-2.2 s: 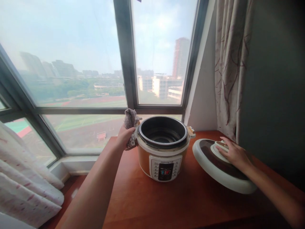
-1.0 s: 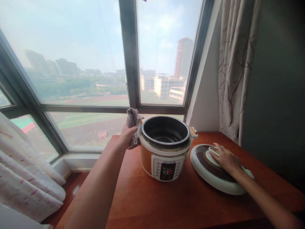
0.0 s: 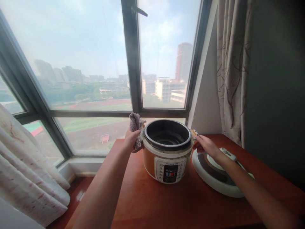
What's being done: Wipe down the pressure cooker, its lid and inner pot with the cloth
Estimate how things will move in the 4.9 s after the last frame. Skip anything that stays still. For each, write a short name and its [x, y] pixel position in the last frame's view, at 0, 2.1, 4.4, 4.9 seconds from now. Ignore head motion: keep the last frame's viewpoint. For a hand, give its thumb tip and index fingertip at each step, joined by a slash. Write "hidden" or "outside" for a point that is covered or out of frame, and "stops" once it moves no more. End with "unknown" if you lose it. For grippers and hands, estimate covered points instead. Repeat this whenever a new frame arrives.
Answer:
gold and white pressure cooker body: [167, 158] [166, 143] hidden [176, 138]
black-lined inner pot: [168, 135] [166, 126] [179, 141] [183, 198]
gray patterned cloth: [136, 130] hidden hidden [126, 171]
right hand: [196, 135]/[194, 140] [187, 125]/[189, 130] [212, 135]/[210, 128] [217, 180]/[211, 166]

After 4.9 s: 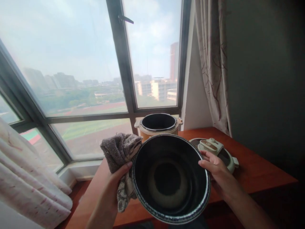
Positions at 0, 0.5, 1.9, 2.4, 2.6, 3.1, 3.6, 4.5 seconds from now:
black-lined inner pot: [170, 178] [171, 179] [164, 172] [164, 173] [163, 174] [165, 175] [162, 168] [160, 167]
gray patterned cloth: [121, 162] [131, 168] hidden hidden [164, 140] [166, 155] [185, 176] [178, 181]
left hand: [133, 164]/[134, 157] [141, 170]/[143, 167] unknown
right hand: [197, 161]/[195, 151] [191, 166]/[191, 160] [184, 159]/[185, 154] [184, 157]/[184, 153] [184, 156]/[185, 153] [185, 155]/[186, 153] [186, 154]/[186, 153] [188, 152]/[185, 154]

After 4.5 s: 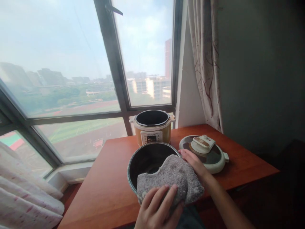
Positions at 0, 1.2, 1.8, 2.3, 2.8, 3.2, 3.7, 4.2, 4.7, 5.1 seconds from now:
gray patterned cloth: [171, 181] [169, 187] [169, 186] [172, 183] [174, 180] [175, 179] [175, 172] [173, 176] [172, 182] [171, 178]
left hand: [177, 206]/[182, 205] [136, 187]/[140, 195] [137, 185]/[140, 194] [136, 178]/[135, 193] [140, 183]/[146, 185] [148, 184]/[155, 182] [146, 172]/[149, 178] [146, 178]/[152, 176] [140, 177]/[145, 181] [136, 180]/[141, 183]
right hand: [181, 151]/[178, 153] [164, 210]/[158, 195] [164, 215]/[162, 192] [169, 210]/[170, 192] [170, 204]/[172, 188] [164, 203]/[171, 188] [170, 193]/[172, 179] [165, 198]/[170, 183] [162, 207]/[168, 191] [165, 201]/[168, 187]

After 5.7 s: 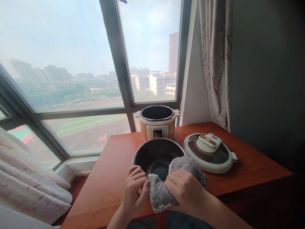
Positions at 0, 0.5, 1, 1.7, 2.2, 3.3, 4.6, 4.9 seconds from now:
gray patterned cloth: [176, 181] [178, 173] [177, 180] [181, 175] [176, 179] [178, 176] [180, 174] [182, 169]
left hand: [146, 179]/[143, 192] [140, 172]/[139, 182] [148, 187]/[151, 195] [140, 173]/[143, 176] [148, 192]/[152, 193] [154, 199]/[158, 194] [147, 186]/[152, 189] [141, 172]/[141, 181]
right hand: [160, 207]/[169, 192] [175, 198]/[176, 181] [162, 209]/[168, 194] [176, 198]/[177, 185] [164, 201]/[167, 191] [166, 203]/[168, 190] [163, 197]/[169, 185] [180, 190]/[179, 177]

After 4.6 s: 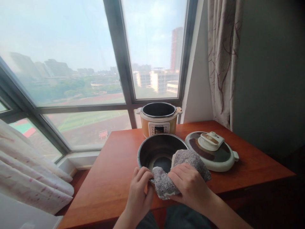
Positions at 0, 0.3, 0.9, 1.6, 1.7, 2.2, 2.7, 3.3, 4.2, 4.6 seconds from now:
gray patterned cloth: [181, 172] [183, 166] [182, 171] [182, 167] [181, 166] [179, 170] [183, 169] [181, 171] [182, 165] [183, 168]
left hand: [148, 182]/[153, 185] [142, 168]/[142, 177] [155, 193]/[163, 187] [138, 171]/[142, 178] [140, 177]/[146, 180] [152, 189]/[158, 189] [140, 167]/[140, 175] [156, 193]/[162, 181] [146, 181]/[154, 175] [150, 187]/[157, 185]
right hand: [164, 194]/[170, 183] [181, 188]/[181, 174] [165, 192]/[169, 181] [181, 186]/[177, 174] [179, 186]/[177, 175] [167, 192]/[170, 182] [182, 189]/[178, 177] [168, 192]/[167, 181] [189, 182]/[176, 175] [190, 185]/[172, 178]

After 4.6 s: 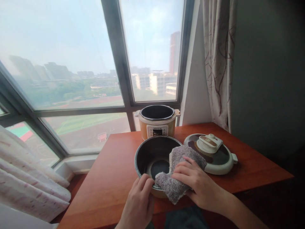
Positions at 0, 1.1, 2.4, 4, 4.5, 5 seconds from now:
gray patterned cloth: [181, 172] [178, 154] [163, 149] [176, 161] [169, 170] [175, 165]
left hand: [148, 192]/[156, 190] [148, 189]/[156, 173] [165, 143]/[166, 142] [183, 170]/[184, 161] [155, 184]/[172, 179] [189, 194]/[186, 177]
right hand: [189, 189]/[171, 182] [180, 155]/[175, 160] [186, 151]/[184, 148] [185, 155]/[184, 148] [185, 155]/[188, 146] [186, 155]/[187, 148]

